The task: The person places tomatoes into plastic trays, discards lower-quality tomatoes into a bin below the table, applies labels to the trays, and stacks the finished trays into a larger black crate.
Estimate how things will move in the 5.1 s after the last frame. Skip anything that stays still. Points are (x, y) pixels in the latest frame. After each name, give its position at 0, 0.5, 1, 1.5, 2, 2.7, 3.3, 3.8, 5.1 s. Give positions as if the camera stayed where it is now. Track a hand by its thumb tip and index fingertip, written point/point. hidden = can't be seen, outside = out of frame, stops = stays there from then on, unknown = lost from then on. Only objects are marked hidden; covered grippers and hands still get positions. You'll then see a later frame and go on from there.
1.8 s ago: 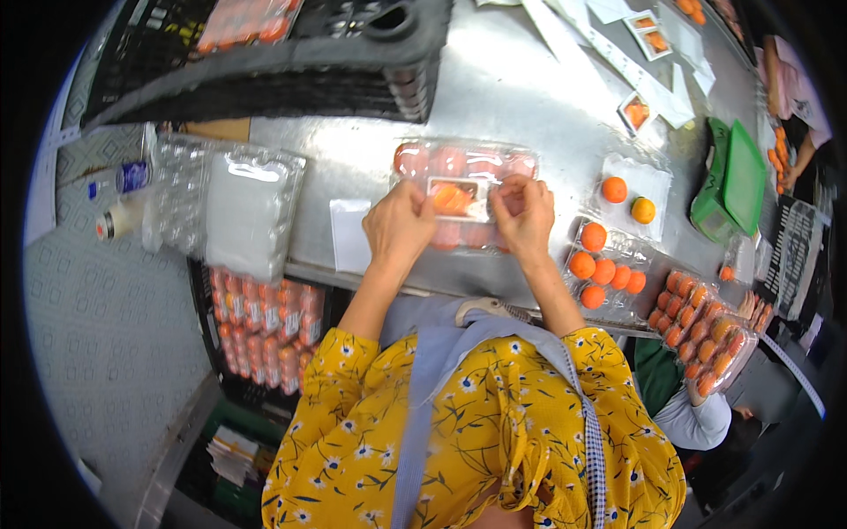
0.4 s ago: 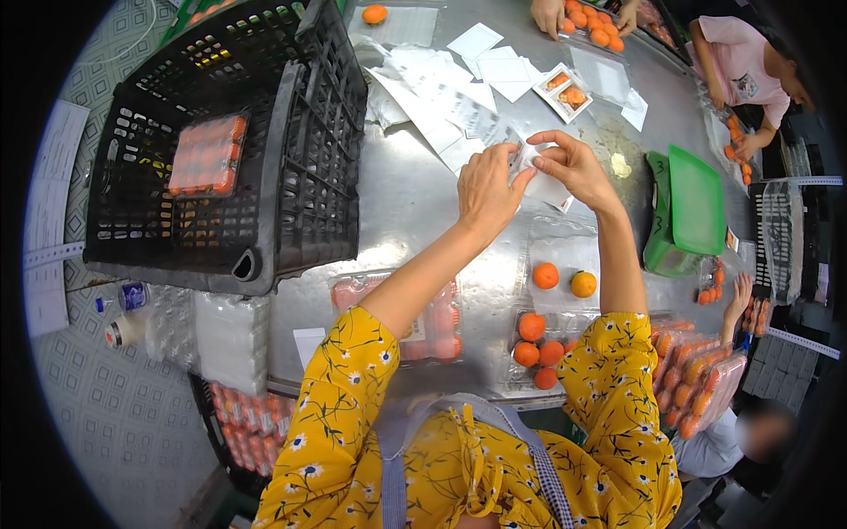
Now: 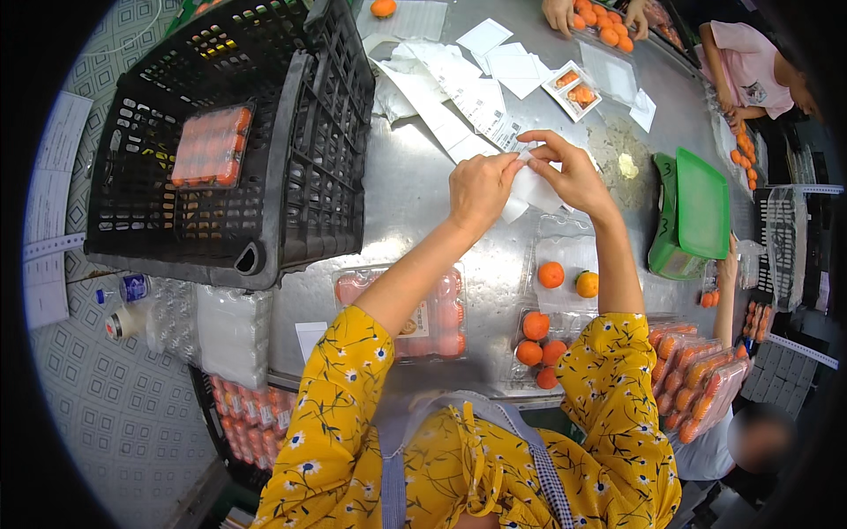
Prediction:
clear plastic tray of tomatoes: (400, 312) (400, 312) (400, 312) (400, 312) (400, 312) (400, 312) (400, 312) (404, 302) (260, 481)
small white barcode label: (520, 155) (497, 146) (522, 193) (461, 283) (436, 340) (435, 331) (437, 332) (446, 314) (285, 492)
product sticker with orange fruit picture: (410, 320) (410, 320) (410, 320) (410, 320) (410, 320) (410, 320) (410, 320) (400, 301) (254, 476)
long strip of barcode labels: (487, 116) (484, 113) (517, 128) stops
left hand: (521, 162)/(515, 157) (495, 145)/(489, 156) (494, 194)/(500, 183) (429, 299)/(424, 276) (420, 343)/(418, 343) (424, 332)/(416, 337) (422, 328)/(414, 333) (413, 348)/(405, 358) (270, 482)/(268, 483)
right hand: (533, 162)/(524, 140) (537, 163)/(528, 139) (535, 188)/(514, 199) (478, 285)/(475, 288) (448, 339)/(454, 336) (448, 327)/(460, 327) (448, 328)/(460, 328) (462, 301)/(475, 279) (381, 362)/(376, 360)

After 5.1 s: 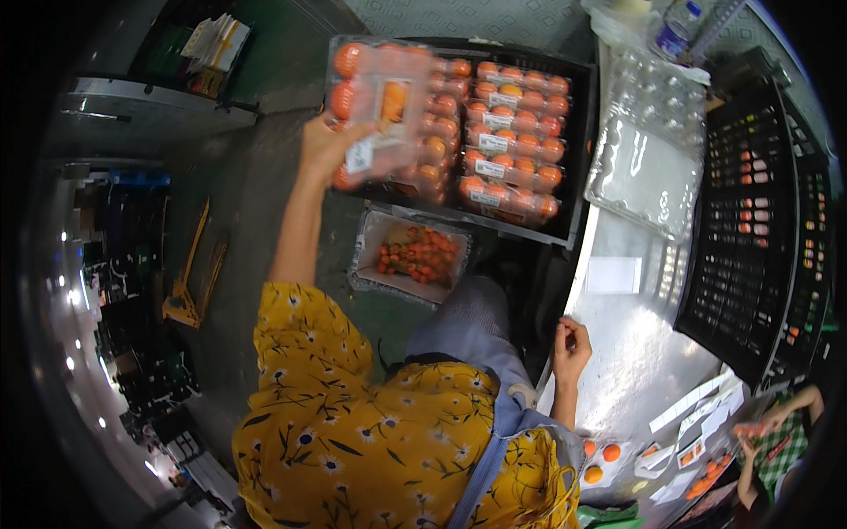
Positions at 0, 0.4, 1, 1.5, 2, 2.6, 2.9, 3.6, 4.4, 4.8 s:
clear plastic tray of tomatoes: (380, 112) (335, 95) (360, 97) stops
small white barcode label: (359, 156) (324, 118) (356, 120) (358, 108) stops
product sticker with orange fruit picture: (393, 106) (345, 93) hidden hidden hidden hidden hidden hidden hidden hidden
left hand: (373, 128)/(363, 118) (335, 100)/(318, 101) (364, 104)/(351, 102) (458, 111)/(438, 78) (513, 213)/(525, 165) (529, 151)/(525, 110) (537, 119)/(528, 82) (474, 136)/(456, 88) (415, 181)/(414, 141) (438, 126)/(426, 91)
right hand: (559, 328)/(561, 322) (581, 335)/(581, 330) (582, 347)/(579, 344) (583, 345)/(578, 344) (574, 345)/(570, 341) (576, 343)/(572, 339) (577, 341)/(573, 337) (580, 341)/(575, 337) stops

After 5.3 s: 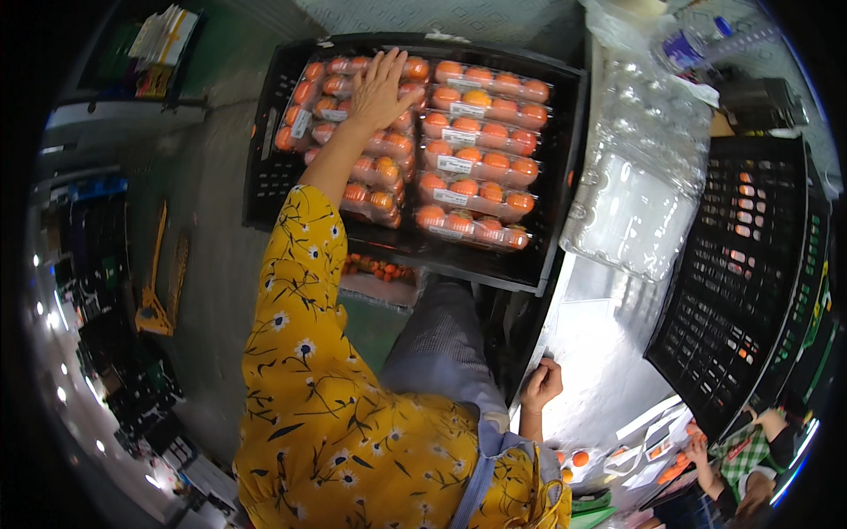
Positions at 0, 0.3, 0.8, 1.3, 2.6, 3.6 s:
clear plastic tray of tomatoes: hidden hidden (755, 243) (755, 243) (741, 293) (694, 452)
black perforated plastic crate: (735, 271) (735, 271) (735, 271) (758, 279) (771, 327) (779, 431)
left hand: (420, 95)/(406, 57) (442, 75)/(427, 51) (771, 253)/(801, 241) (802, 224)/(820, 219) (750, 276)/(747, 269) (746, 454)/(772, 435)
right hand: (546, 365)/(542, 361) (542, 355)/(540, 351) (562, 375)/(565, 367) (709, 408)/(726, 410) (706, 407)/(718, 399) (647, 476)/(660, 452)

